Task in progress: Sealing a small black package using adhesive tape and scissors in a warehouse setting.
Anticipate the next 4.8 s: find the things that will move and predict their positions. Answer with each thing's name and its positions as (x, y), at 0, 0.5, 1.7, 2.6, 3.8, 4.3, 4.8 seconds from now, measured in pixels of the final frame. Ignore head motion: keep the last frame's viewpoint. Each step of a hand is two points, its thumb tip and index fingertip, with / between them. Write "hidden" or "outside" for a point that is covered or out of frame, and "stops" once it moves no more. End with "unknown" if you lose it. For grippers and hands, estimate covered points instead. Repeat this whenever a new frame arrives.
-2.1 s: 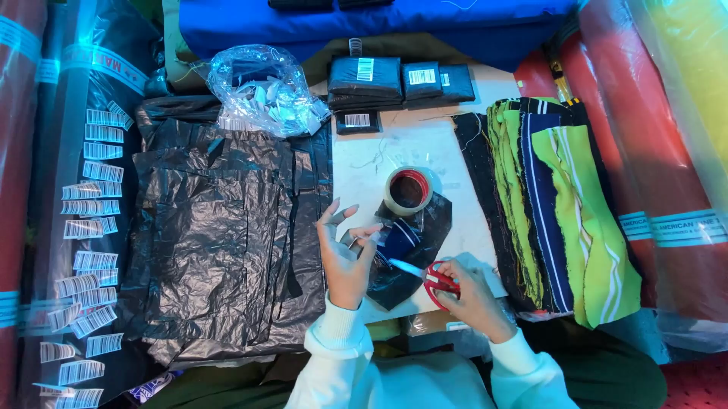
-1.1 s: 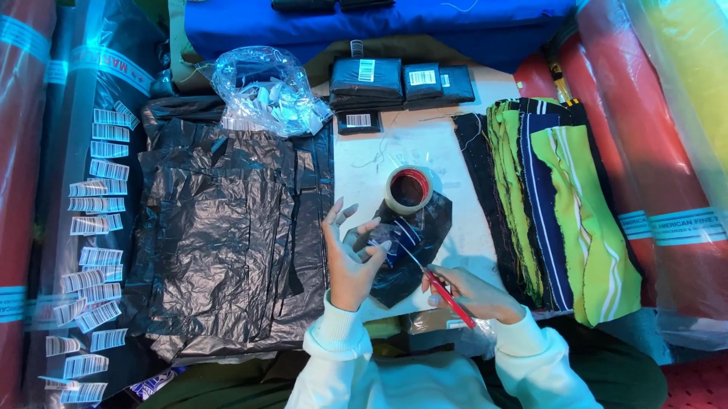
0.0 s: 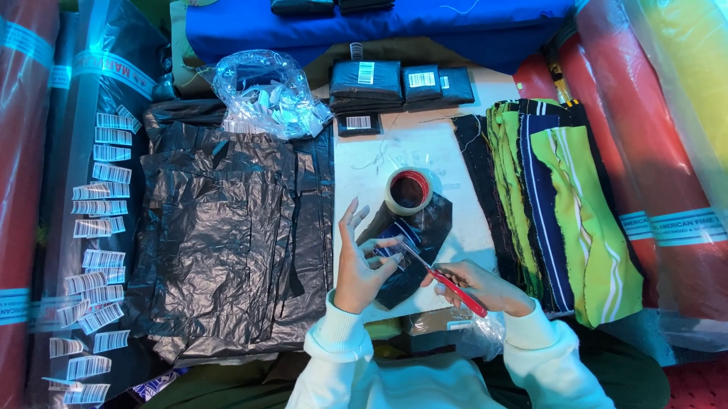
strip of clear tape: (389, 249) (389, 247) (378, 238) (384, 257) (380, 257) (379, 257) (396, 268)
left hand: (398, 256)/(362, 198) (401, 257)/(362, 199) (376, 233)/(382, 225) (383, 248)/(394, 247) (379, 247)/(394, 243) (376, 247)/(391, 243) (394, 263)/(403, 261)
right hand: (432, 286)/(436, 294) (433, 283)/(432, 292) (431, 277)/(432, 277) (433, 287)/(429, 283) (437, 282)/(433, 262) (446, 287)/(447, 268) (415, 267)/(409, 269)

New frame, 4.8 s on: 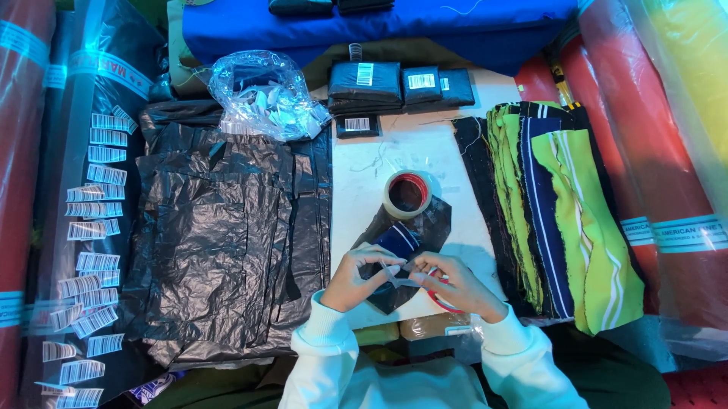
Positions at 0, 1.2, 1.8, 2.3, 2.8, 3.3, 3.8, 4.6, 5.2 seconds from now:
strip of clear tape: (395, 272) (404, 259) (403, 251) (407, 241) (407, 241) (402, 233) (380, 244) (389, 249) (387, 255)
left hand: (393, 266)/(402, 264) (406, 267)/(385, 214) (402, 258)/(393, 208) (413, 246)/(413, 212) (410, 235)/(411, 215) (402, 227)/(411, 201) (384, 239)/(372, 250) (388, 242)/(383, 242) (390, 250)/(376, 251)
right hand: (414, 271)/(408, 272) (412, 255)/(404, 259) (412, 239)/(399, 225) (413, 237)/(400, 225) (415, 235)/(399, 228) (419, 249)/(397, 250) (388, 218)/(396, 197) (400, 236)/(393, 250) (395, 250)/(384, 259)

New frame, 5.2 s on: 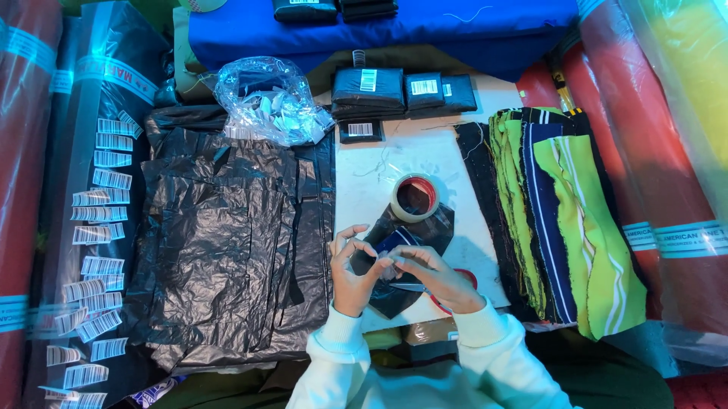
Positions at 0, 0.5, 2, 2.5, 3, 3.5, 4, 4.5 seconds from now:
red-handled scissors: (432, 289) (432, 289) (432, 289) (432, 289) (431, 294) (430, 291) (415, 295) (414, 294)
strip of clear tape: (388, 262) (386, 271) (390, 257) (386, 250) (381, 240) (382, 237) (389, 242) (391, 246)
left hand: (391, 257)/(377, 258) (398, 267)/(375, 264) (385, 258)/(386, 259) (379, 252)/(379, 258) (380, 250)/(375, 248) (375, 248)/(376, 247) (386, 252)/(384, 249) (388, 255)/(384, 256)
right hand: (396, 257)/(385, 266) (387, 270)/(376, 270) (403, 252)/(396, 257) (417, 258)/(412, 242) (446, 307)/(444, 280) (431, 311)/(433, 292) (407, 320)/(406, 295) (405, 315)/(401, 292)

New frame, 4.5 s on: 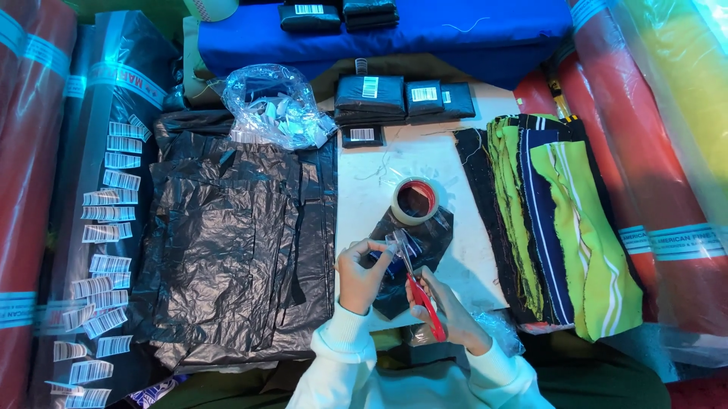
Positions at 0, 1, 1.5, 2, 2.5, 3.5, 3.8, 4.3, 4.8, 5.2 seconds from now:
left hand: (392, 252)/(388, 252) (393, 250)/(390, 250) (393, 250)/(390, 254) (392, 248)/(371, 227) (386, 241)/(373, 219) (400, 209)/(351, 175) (403, 202)/(352, 171) (407, 210)/(361, 173) stops
right hand: (408, 310)/(405, 288) (411, 285)/(408, 289) (411, 285)/(415, 288) (405, 294)/(426, 280) (430, 283)/(430, 272) (419, 250)/(410, 232) (418, 244)/(408, 224) (421, 239)/(406, 225) (428, 247)/(410, 233) (419, 269)/(410, 264)

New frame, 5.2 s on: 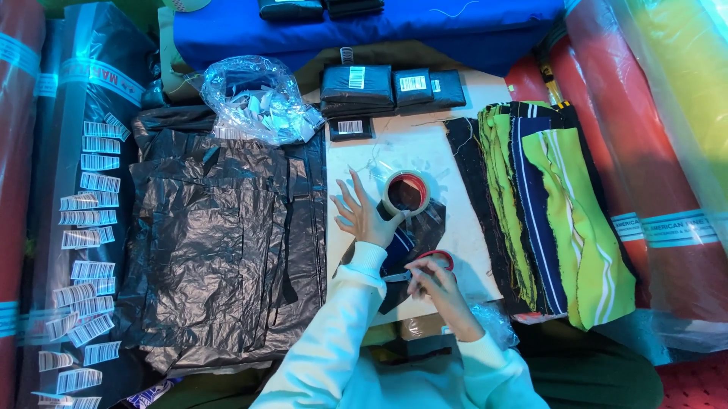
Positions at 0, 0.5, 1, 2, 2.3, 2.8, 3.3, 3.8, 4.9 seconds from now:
red-handled scissors: (413, 276) (414, 281) (418, 284) (425, 291) (427, 298) (425, 297) (424, 295) (426, 296) (441, 257)
strip of clear tape: hidden (354, 228) (363, 232) (371, 242) (376, 246) (381, 251) (389, 257) (390, 256) (397, 260)
left hand: (403, 211)/(354, 171) (364, 224)/(365, 222) (367, 243)/(366, 237) (377, 251)/(370, 242) (377, 255)/(348, 236) (381, 257)/(360, 228) (390, 263)/(374, 229) (392, 265)/(374, 230) (393, 261)/(383, 234)
right hand: (416, 270)/(406, 265) (434, 291)/(424, 271) (424, 301)/(424, 276) (426, 304)/(422, 272) (433, 324)/(425, 275) (421, 318)/(421, 279) (417, 309)/(416, 283) (416, 296)/(421, 295) (415, 274)/(425, 251)

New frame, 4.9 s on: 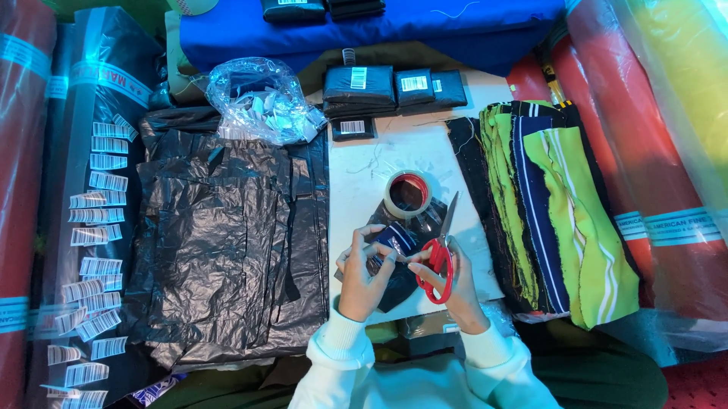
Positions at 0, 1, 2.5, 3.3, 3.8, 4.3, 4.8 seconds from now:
red-handled scissors: (439, 250) (463, 237) (446, 215) (441, 254) (434, 253) (426, 264) (424, 260)
left hand: (391, 254)/(381, 226) (380, 219)/(382, 202) (400, 230)/(417, 209) (397, 229)/(412, 216) (405, 224)/(411, 221) (390, 238)/(391, 230) (387, 230)/(390, 242)
right hand: (413, 267)/(424, 244) (432, 250)/(450, 231) (425, 222)/(442, 207) (426, 267)/(435, 252) (437, 280)/(439, 248) (429, 284)/(430, 253) (433, 278)/(432, 255)

